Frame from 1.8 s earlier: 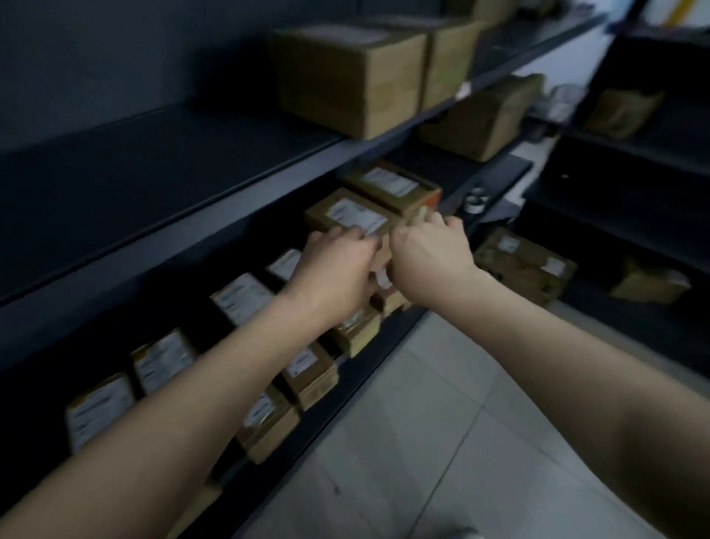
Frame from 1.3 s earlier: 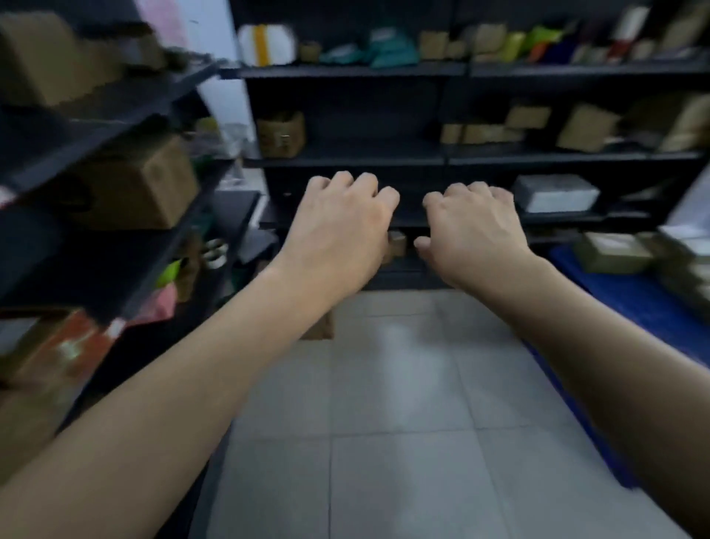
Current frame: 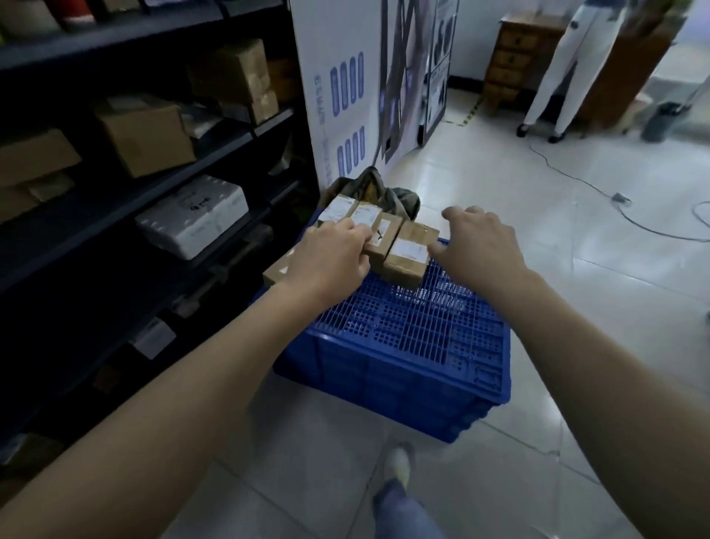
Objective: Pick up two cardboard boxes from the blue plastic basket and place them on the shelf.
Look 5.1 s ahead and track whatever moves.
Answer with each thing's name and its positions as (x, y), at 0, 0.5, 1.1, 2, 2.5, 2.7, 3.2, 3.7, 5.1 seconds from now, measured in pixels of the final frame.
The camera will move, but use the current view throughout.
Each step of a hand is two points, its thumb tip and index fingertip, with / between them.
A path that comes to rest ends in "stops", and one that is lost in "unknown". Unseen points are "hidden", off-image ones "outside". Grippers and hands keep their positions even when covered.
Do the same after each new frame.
small cardboard box marked 1-7: (336, 211) (336, 211) (336, 207) (328, 176) (254, 87) (167, 72) hidden hidden hidden
small cardboard box marked 1-7: (364, 218) (364, 218) (361, 216) (358, 180) (302, 96) (231, 73) outside hidden hidden
left hand: (367, 249)/(366, 237) (363, 214)/(361, 210) (327, 211)/(321, 206) (324, 175)/(320, 170) (255, 97)/(261, 94) (175, 93)/(162, 89) unknown
right hand: (434, 238)/(446, 217) (421, 213)/(428, 203) (363, 210)/(371, 219) (359, 167)/(355, 175) (306, 77)/(300, 88) (232, 47)/(225, 63) outside unknown

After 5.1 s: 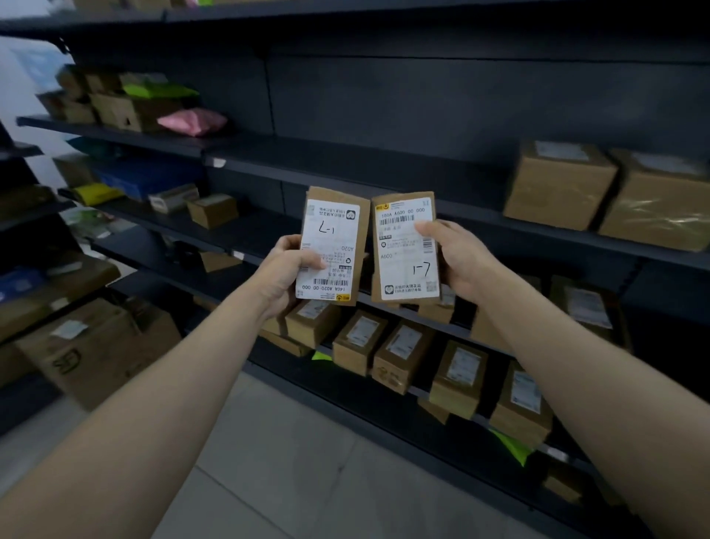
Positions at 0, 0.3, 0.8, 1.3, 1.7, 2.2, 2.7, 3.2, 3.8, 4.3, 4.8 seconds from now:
small cardboard box marked 1-7: (332, 247) (268, 251) (254, 236) (257, 228) (245, 219) (252, 230) (242, 212) hidden hidden hidden hidden
small cardboard box marked 1-7: (405, 248) (326, 254) (295, 234) (287, 221) (269, 226) (275, 235) (270, 215) hidden hidden hidden hidden
left hand: (323, 268)/(313, 240) (262, 268)/(255, 249) (252, 248)/(244, 239) (256, 238)/(253, 234) (249, 230)/(253, 231) (253, 238)/(255, 242) (302, 226)/(313, 222) (455, 294)/(486, 287) unknown
right hand: (415, 226)/(421, 224) (335, 238)/(347, 238) (301, 224)/(304, 229) (297, 216)/(303, 223) (282, 225)/(285, 235) (291, 238)/(295, 246) (310, 228)/(324, 229) (478, 322)/(511, 326) unknown

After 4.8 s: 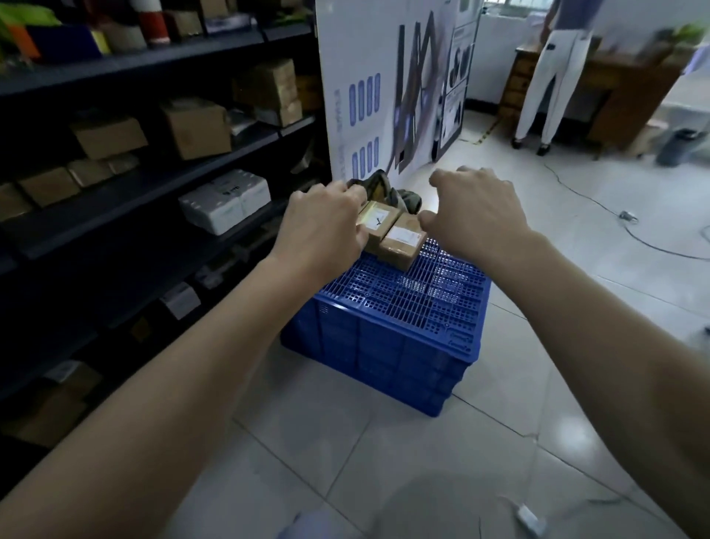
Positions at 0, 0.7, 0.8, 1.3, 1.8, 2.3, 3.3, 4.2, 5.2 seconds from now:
cardboard box with black scribble on label: (377, 221) (377, 221) (377, 221) (377, 221) (377, 221) (376, 220) (378, 224) (319, 103) outside
taped cardboard box with red-cornered label: (403, 240) (403, 240) (403, 240) (403, 240) (403, 240) (403, 238) (412, 236) (375, 114) (1, 183)
left hand: (364, 219)/(358, 198) (372, 147)/(371, 141) (376, 153)/(374, 149) (372, 208)/(366, 201) (372, 222)/(363, 216) (376, 227)/(361, 214) (380, 224)/(359, 218) (318, 102)/(299, 99) outside
right hand: (429, 205)/(434, 182) (400, 157)/(408, 151) (403, 160)/(412, 157) (409, 216)/(419, 214) (408, 238)/(415, 242) (405, 237)/(408, 242) (414, 237)/(420, 240) (379, 116)/(382, 116) (40, 180)/(2, 159)

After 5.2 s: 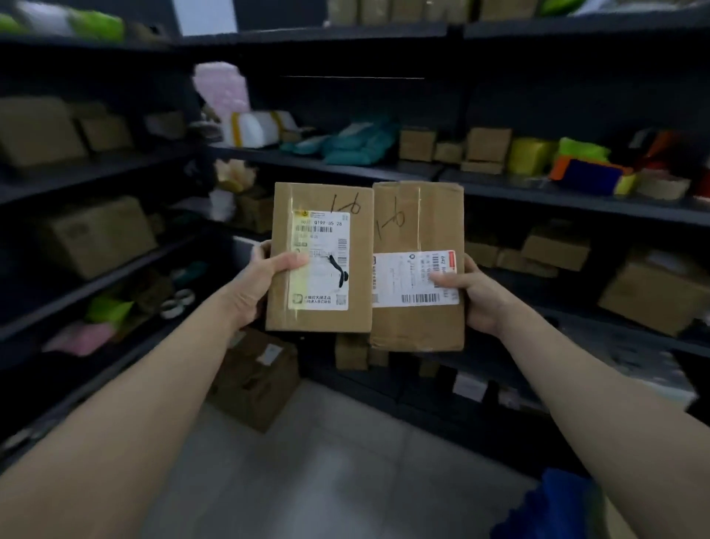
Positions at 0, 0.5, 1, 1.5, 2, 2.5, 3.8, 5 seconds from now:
cardboard box with black scribble on label: (321, 258) (31, 290) outside outside hidden hidden hidden hidden
taped cardboard box with red-cornered label: (417, 267) (171, 260) (8, 296) outside outside outside outside hidden
left hand: (309, 263)/(285, 245) (16, 300)/outside outside outside unknown
right hand: (428, 284)/(436, 253) (181, 273)/(197, 238) (36, 299)/(27, 257) outside outside outside outside outside

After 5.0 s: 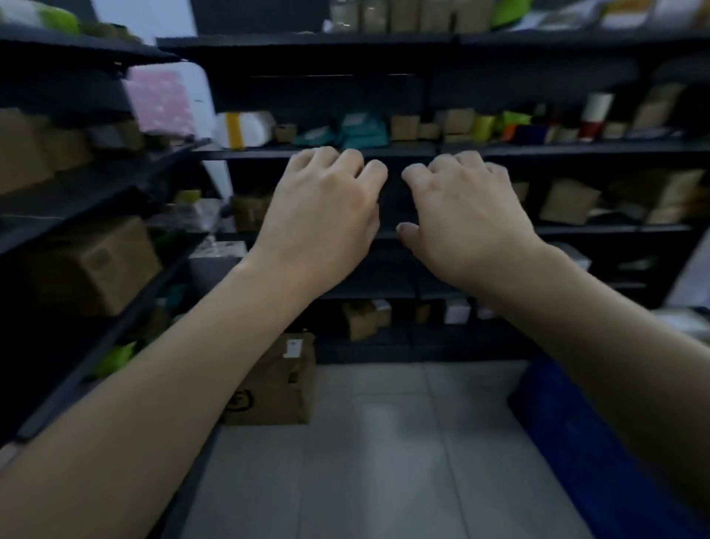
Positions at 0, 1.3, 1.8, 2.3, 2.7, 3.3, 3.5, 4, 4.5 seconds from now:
cardboard box with torn label: hidden (608, 330) (608, 330) (608, 329) (607, 332) (608, 315) (616, 306) (628, 285) (627, 299)
left hand: (367, 198)/(365, 177) (646, 237)/(647, 229) (619, 285)/(617, 280) (614, 318)/(601, 318) (607, 323)/(602, 324) (607, 303)/(594, 302) (611, 293)/(601, 298) (624, 276)/(621, 278) (625, 289)/(627, 295)
right hand: (397, 212)/(409, 177) (693, 249)/outside (684, 285)/(697, 286) (667, 340)/(664, 341) (633, 332)/(635, 325) (635, 317)/(635, 313) (644, 301)/(646, 300) (680, 319)/(686, 327) (679, 324)/(675, 332)

